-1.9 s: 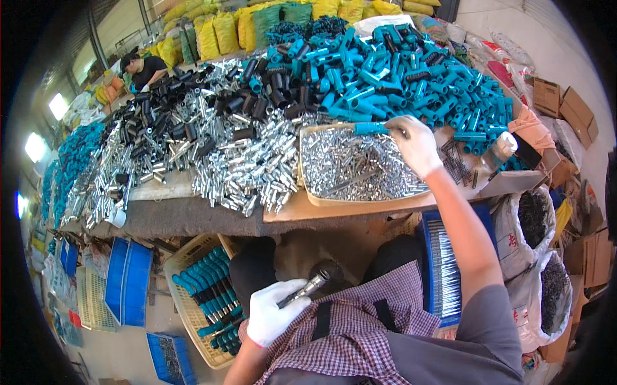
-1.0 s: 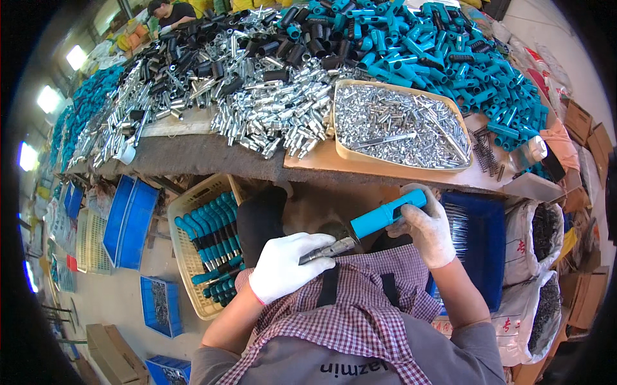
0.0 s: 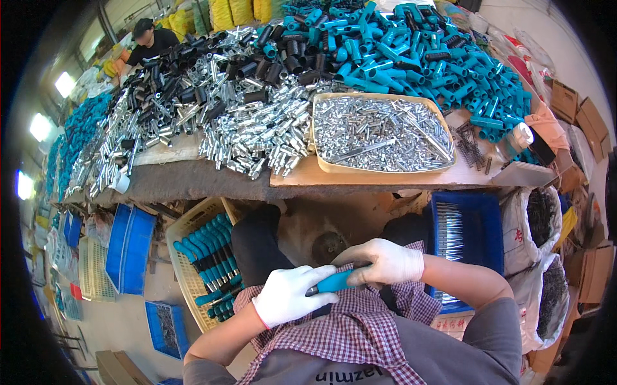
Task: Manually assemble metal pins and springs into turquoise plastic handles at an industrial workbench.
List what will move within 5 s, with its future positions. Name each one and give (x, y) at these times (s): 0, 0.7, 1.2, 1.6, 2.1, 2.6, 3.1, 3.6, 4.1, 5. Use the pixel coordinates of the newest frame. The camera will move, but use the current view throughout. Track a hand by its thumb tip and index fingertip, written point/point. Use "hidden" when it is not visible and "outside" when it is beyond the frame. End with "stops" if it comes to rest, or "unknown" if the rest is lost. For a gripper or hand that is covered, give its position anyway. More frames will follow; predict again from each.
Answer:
turquoise slotted tube housing: (339, 281) (357, 263) (342, 260) (331, 266) (338, 276) (335, 284) (324, 287) (332, 287) (330, 286) (331, 278)
small metal pin: hidden hidden hidden (338, 260) (343, 254) (343, 271) (340, 273) (337, 275) (333, 277) hidden
left hand: (337, 302)/(332, 270) (349, 288)/(345, 259) (334, 282)/(330, 253) (328, 281)/(325, 254) (332, 297)/(327, 267) (331, 303)/(328, 272) (329, 301)/(330, 270) (334, 305)/(334, 272) (336, 305)/(332, 277) (330, 297)/(329, 266)
right hand: (349, 280)/(339, 261) (403, 175)/(399, 173) (401, 171)/(402, 168) (350, 257)/(348, 251) (353, 252)/(348, 248) (356, 270)/(351, 263) (349, 284)/(343, 278) (338, 269)/(333, 262) (350, 278)/(344, 274) (344, 287)/(347, 274)

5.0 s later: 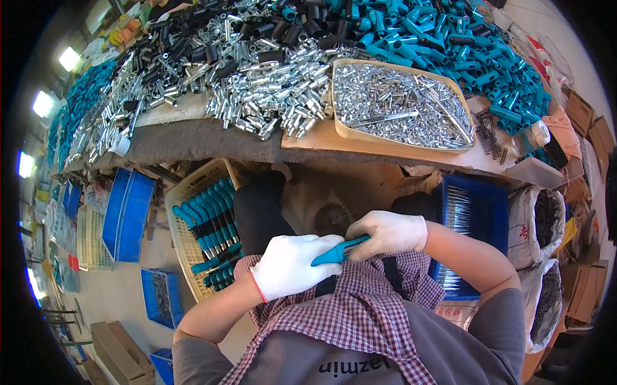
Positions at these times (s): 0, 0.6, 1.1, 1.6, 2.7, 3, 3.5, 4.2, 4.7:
turquoise slotted tube housing: (339, 251) (345, 227) (339, 221) (341, 220) (346, 237) (342, 238) (332, 237) (340, 203) (312, 189)
left hand: (337, 272)/(338, 239) (342, 248)/(332, 222) (339, 244)/(326, 216) (337, 244)/(329, 215) (340, 254)/(346, 200) (340, 254)/(349, 201) (337, 253)/(333, 208) (329, 231)/(324, 198) (310, 216)/(303, 190)
right hand: (352, 262)/(355, 249) (403, 131)/(411, 129) (412, 131)/(419, 128) (421, 123)/(420, 119) (353, 225)/(356, 220) (349, 225)/(350, 219) (350, 244)/(342, 223) (356, 123)/(360, 113) (364, 116)/(363, 114)

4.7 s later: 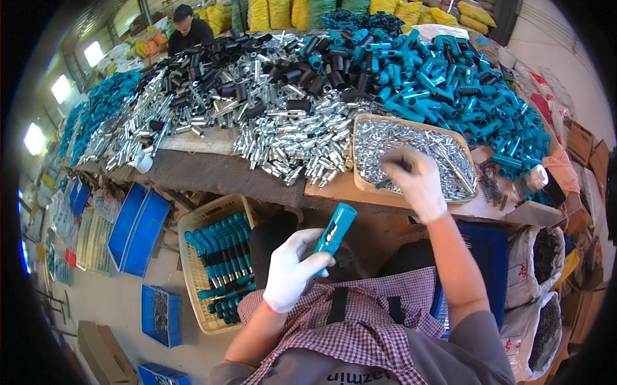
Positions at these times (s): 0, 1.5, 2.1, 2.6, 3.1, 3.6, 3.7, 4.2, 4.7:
steel barrel assembly: hidden (281, 270) (326, 306) hidden hidden hidden hidden hidden hidden
turquoise slotted tube housing: (334, 234) (282, 222) (347, 263) (365, 263) (370, 268) (373, 260) (373, 256) (334, 254) (336, 232)
black plastic sleeve: hidden (307, 96) (362, 219) (358, 268) (363, 272) (366, 265) (366, 261) (350, 245) (330, 236)
left hand: (331, 258)/(324, 234) (270, 234)/(287, 222) (332, 267)/(346, 258) (369, 281)/(354, 256) (372, 286)/(359, 261) (374, 279)/(359, 255) (378, 276)/(361, 251) (362, 261)/(350, 229) (335, 254)/(330, 222)
right hand: (384, 172)/(383, 169) (313, 96)/(309, 89) (373, 221)/(365, 192) (425, 222)/(422, 214) (474, 176)/(473, 171) (492, 181)/(492, 175) (493, 181)/(489, 173) (381, 231)/(375, 222) (432, 99)/(440, 96)

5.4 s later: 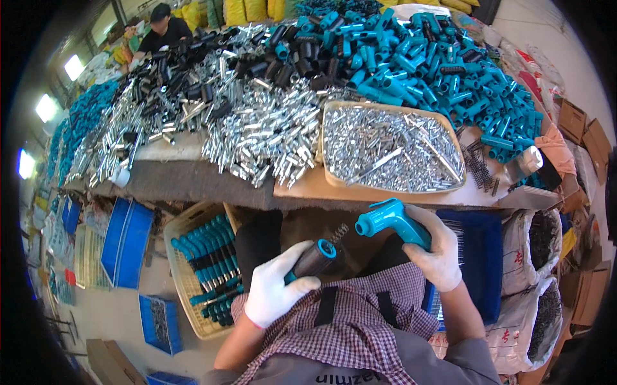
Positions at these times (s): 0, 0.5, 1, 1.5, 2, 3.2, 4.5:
turquoise slotted tube housing: (316, 256) (304, 275) (293, 298) (282, 317) (293, 313) hidden (350, 256)
black plastic sleeve: (312, 260) (303, 277) (307, 297) (307, 306) (311, 310) (300, 301) hidden
dark coil spring: (338, 234) (332, 258) hidden hidden hidden hidden hidden
turquoise pistol grip handle: (395, 220) (382, 237) (363, 293) (354, 287) (370, 292) (355, 285) (409, 271)
left hand: (326, 285)/(308, 244) (310, 298)/(296, 258) (307, 314)/(307, 284) (295, 318)/(311, 311) (303, 317)/(297, 292) (304, 297)/(298, 282) (300, 221)/(306, 217)
right hand: (411, 247)/(412, 209) (396, 267)/(400, 230) (365, 304)/(341, 283) (356, 301)/(338, 298) (381, 247)/(366, 226) (358, 256)/(345, 242) (340, 265)/(338, 231)

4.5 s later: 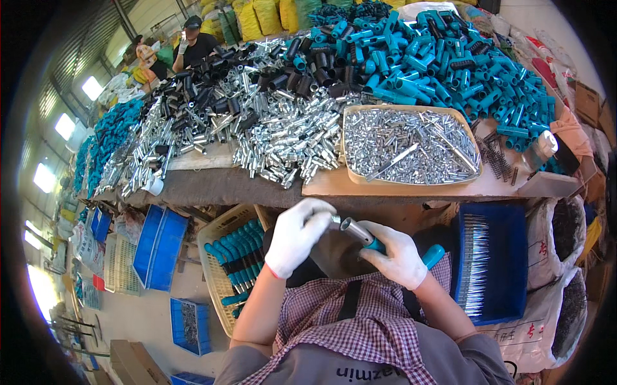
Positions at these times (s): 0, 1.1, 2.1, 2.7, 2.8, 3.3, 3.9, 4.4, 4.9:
steel barrel assembly: (356, 231) (349, 271) (345, 274) (347, 270) (352, 271) (384, 240) hidden hidden hidden
turquoise slotted tube housing: (373, 245) (368, 272) hidden hidden hidden (368, 250) (356, 272) (352, 275) hidden
black plastic sleeve: hidden hidden hidden hidden hidden (353, 263) (346, 279) (343, 283) (359, 261)
turquoise pistol grip handle: (430, 258) (425, 264) (425, 261) (426, 257) (420, 256) (328, 278) hidden hidden hidden
short metal nozzle: (335, 220) (320, 267) hidden (326, 269) hidden hidden hidden hidden hidden
left hand: (325, 214)/(330, 210) (327, 272)/(326, 257) (330, 279)/(331, 265) (330, 276)/(332, 263) (339, 283)/(341, 259) (328, 292)/(327, 258) (351, 273)/(346, 257) (351, 279)/(345, 262) (364, 266)/(354, 254)
right hand: (364, 254)/(361, 222) (351, 283)/(350, 267) (349, 285)/(349, 266) (351, 283)/(350, 265) (358, 285)/(352, 269) (391, 224)/(388, 229) (359, 279)/(358, 273) (358, 277)/(360, 276) (361, 249)/(359, 251)

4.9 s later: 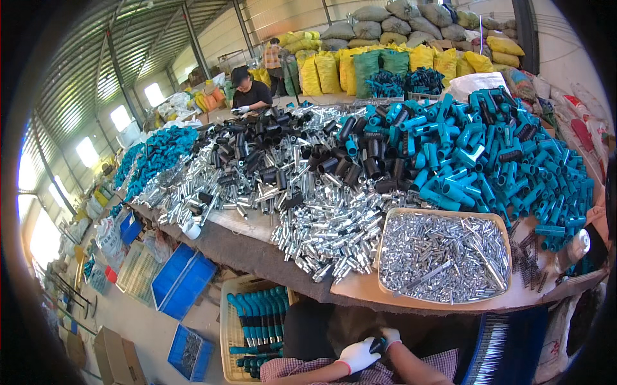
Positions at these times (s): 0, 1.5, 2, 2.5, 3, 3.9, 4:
turquoise pistol grip handle: hidden (228, 324) (233, 296) hidden hidden hidden hidden
thin steel piston rod: hidden hidden hidden hidden (260, 238) (256, 321) (260, 322)
left hand: (379, 354)/(373, 341) (234, 329)/(224, 317) (258, 311)/(259, 308) (288, 210)/(282, 206) (248, 229)/(249, 227) (251, 314)/(264, 311) (263, 322)/(275, 319)
right hand: (383, 331)/(381, 332) (396, 346)/(391, 344) (376, 342)/(371, 339) (332, 204)/(337, 204) (285, 203)/(287, 202) (318, 340)/(327, 322) (319, 351)/(328, 332)

